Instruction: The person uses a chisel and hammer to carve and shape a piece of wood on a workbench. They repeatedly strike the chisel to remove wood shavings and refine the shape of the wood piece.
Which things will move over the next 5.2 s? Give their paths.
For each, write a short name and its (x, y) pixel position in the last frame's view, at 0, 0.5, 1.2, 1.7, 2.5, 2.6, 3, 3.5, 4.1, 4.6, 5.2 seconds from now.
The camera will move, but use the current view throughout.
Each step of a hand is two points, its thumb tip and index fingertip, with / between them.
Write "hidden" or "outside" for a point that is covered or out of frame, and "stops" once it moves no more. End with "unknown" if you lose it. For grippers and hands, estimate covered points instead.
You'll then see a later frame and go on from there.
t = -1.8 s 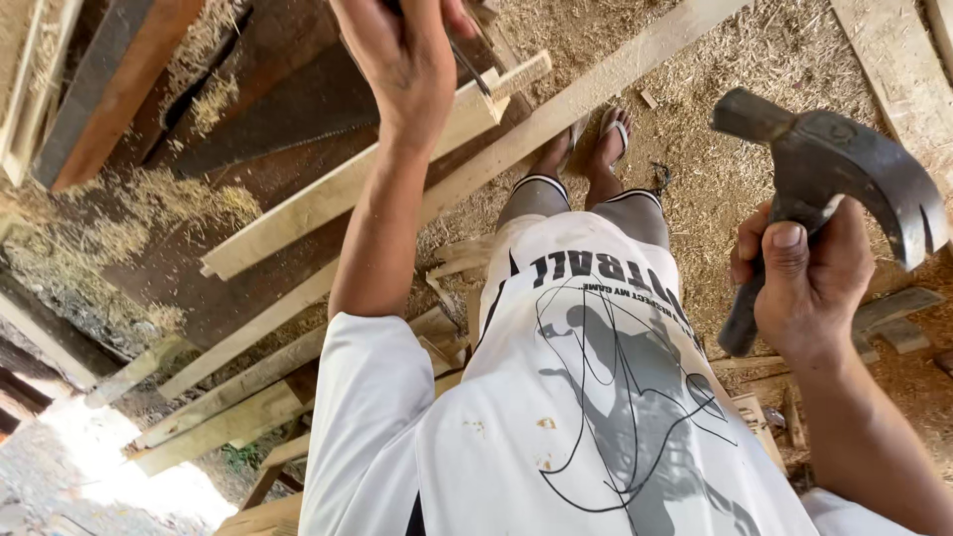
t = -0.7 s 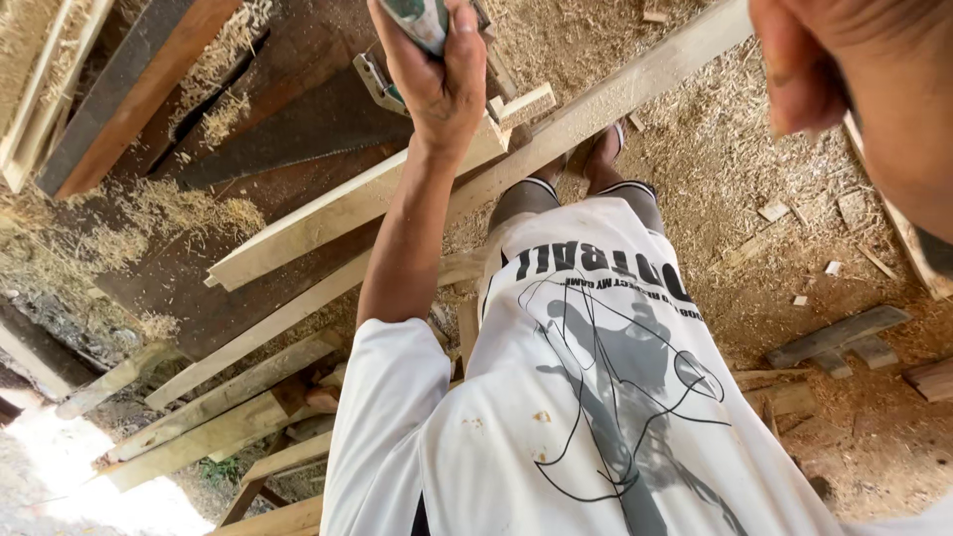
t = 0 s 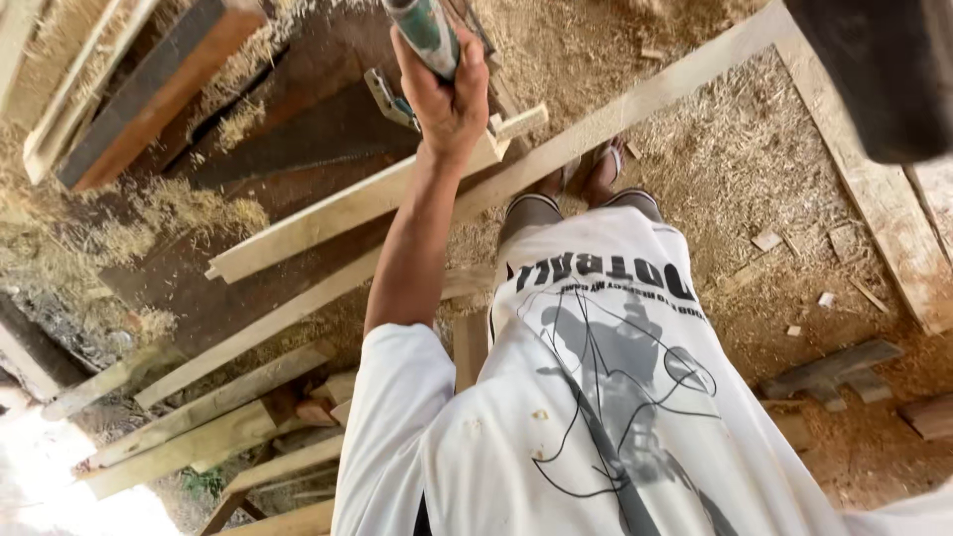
black claw hammer: (879, 74) (788, 188) (699, 308) (668, 374) (670, 324) (691, 356) (698, 348) (730, 290) (709, 291) (709, 362) (735, 251)
green-handled chisel: (432, 42) (431, 83) (494, 253) (521, 252) (533, 254) (532, 255) (537, 254) (427, 288) (543, 266) (530, 255) (487, 261)
left hand: (467, 47)/(452, 31) (467, 85)/(446, 62) (521, 235)/(503, 241) (540, 224)/(525, 237) (546, 233)/(536, 245) (549, 234)/(538, 248) (555, 230)/(545, 244) (466, 242)/(451, 248) (572, 257)/(558, 265) (545, 231)/(539, 239) (499, 246)/(496, 252)
right hand: (574, 2)/(615, 30) (704, 54)/(678, 51) (677, 311)/(684, 281) (643, 377)/(648, 346) (647, 331)/(652, 315) (659, 338)/(669, 334) (682, 340)/(691, 327) (705, 292)/(718, 270) (683, 301)/(680, 275) (680, 354)/(682, 335) (711, 257)/(707, 240)

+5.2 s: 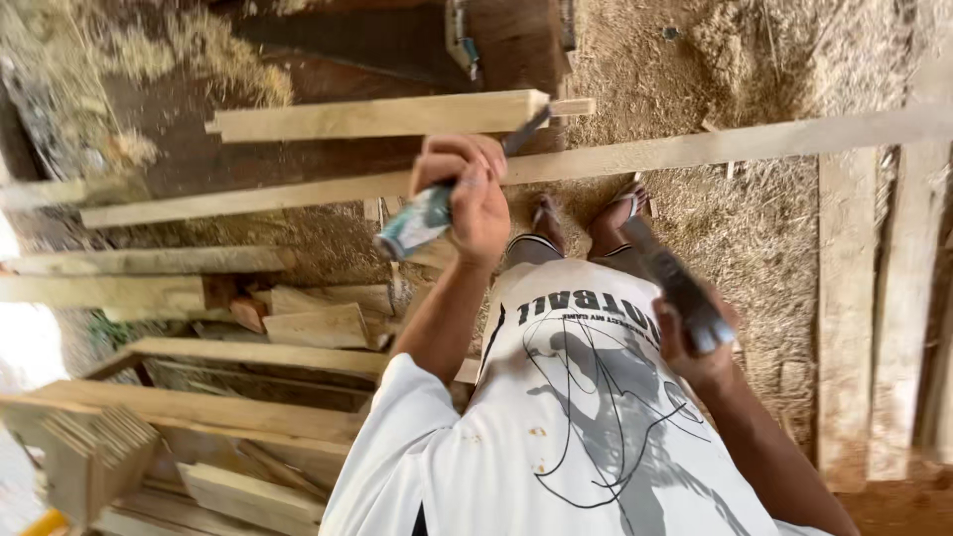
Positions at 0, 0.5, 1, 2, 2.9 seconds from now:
black claw hammer: (685, 298) (622, 162) outside outside outside
green-handled chisel: (454, 191) (417, 252) (416, 327) (451, 292) (330, 255)
pale wood piece with tenon ends: (395, 116) (395, 116) (395, 116) (378, 95) (208, 84)
left hand: (472, 181)/(466, 186) (438, 244)/(425, 234) (433, 319)/(419, 317) (460, 284)/(449, 284) (334, 263)/(330, 246)
right hand: (663, 299)/(666, 281) (646, 186)/(659, 164) outside (526, 122)/(497, 67) (351, 267)/(330, 240)

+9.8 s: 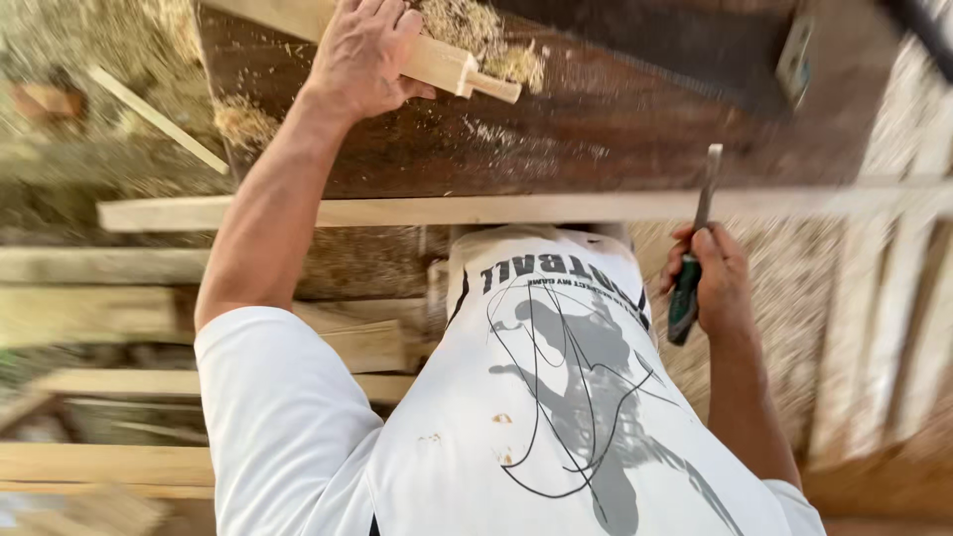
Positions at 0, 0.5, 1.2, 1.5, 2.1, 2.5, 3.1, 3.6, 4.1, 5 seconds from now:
green-handled chisel: (697, 246) (590, 288) (540, 234) (535, 227) (544, 192) (549, 193) (551, 188) (592, 253) (557, 203) (652, 318)
pale wood piece with tenon ends: (357, 33) (443, 121) (511, 157) (522, 167) (523, 154) (521, 149) (519, 150) (534, 145) (534, 146) (542, 157)
left hand: (434, 91)/(416, 15) (542, 171)/(557, 121) (578, 206)/(607, 168) (580, 203)/(613, 172) (594, 179)/(614, 151) (598, 170)/(620, 142) (596, 175)/(617, 145) (603, 184)/(618, 140) (597, 181)/(616, 146) (583, 197)/(606, 158)
right hand: (699, 228)/(678, 233) (613, 267)/(592, 264) (566, 217)/(543, 220) (559, 215)/(537, 217) (573, 186)/(551, 183) (584, 183)/(561, 180) (580, 184)/(557, 179) (642, 244)/(619, 237) (586, 195)/(560, 194) (723, 321)/(714, 308)

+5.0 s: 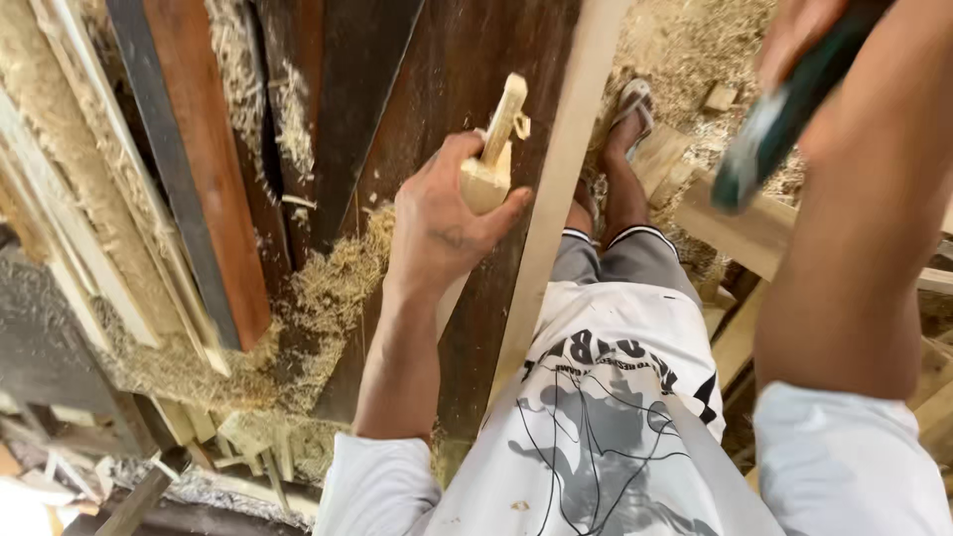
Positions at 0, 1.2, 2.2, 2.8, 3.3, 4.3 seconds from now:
green-handled chisel: (789, 104) (532, 248) (513, 238) (495, 221) (502, 221) (520, 221)
pale wood piece with tenon ends: (465, 246) (466, 265) (468, 260) (437, 251) (413, 328) (419, 326)
left hand: (530, 192)/(488, 142) (524, 200)/(474, 152) (514, 180)/(474, 152) (449, 161)/(424, 124) (490, 183)/(492, 181) (498, 156)/(502, 161)
right hand: outside (552, 281)/(508, 218) (538, 269)/(516, 216) (528, 243)/(497, 193) (518, 229)/(511, 233) (531, 355)/(546, 352)

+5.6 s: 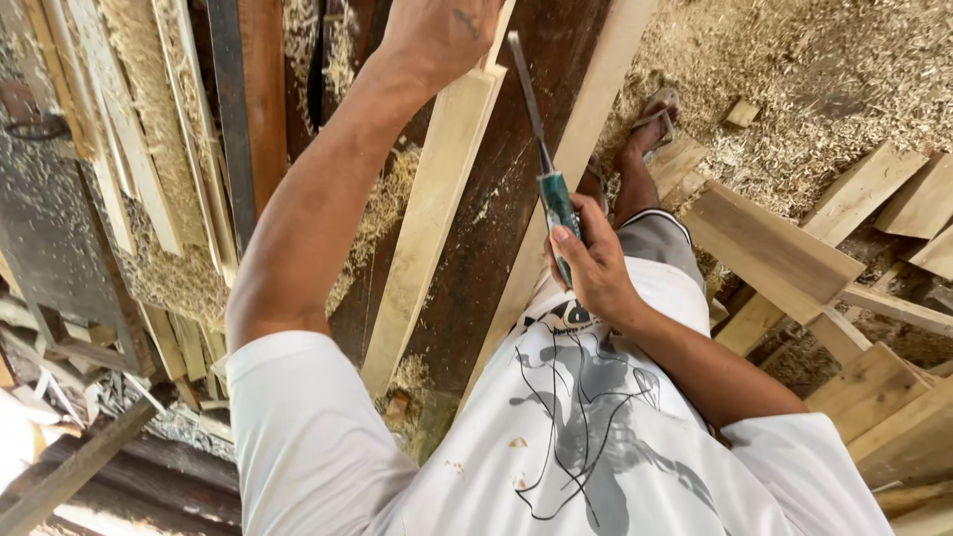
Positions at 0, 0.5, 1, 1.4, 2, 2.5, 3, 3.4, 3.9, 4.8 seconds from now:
green-handled chisel: (546, 167) (536, 153) outside (698, 171) (671, 271) (644, 263) (627, 256) (604, 248) (596, 211) (613, 214)
pale wood piece with tenon ends: hidden (438, 188) (456, 181) (476, 228) (499, 222) (496, 214) (494, 206) (496, 205) (520, 221) (530, 212)
right hand: (558, 228)/(550, 206) (542, 206)/(538, 174) outside (716, 224)/(705, 190) (666, 330)/(687, 303) (640, 324)/(672, 273) (616, 324)/(656, 272) (586, 307)/(628, 250) (591, 261)/(624, 204) (601, 266)/(639, 216)

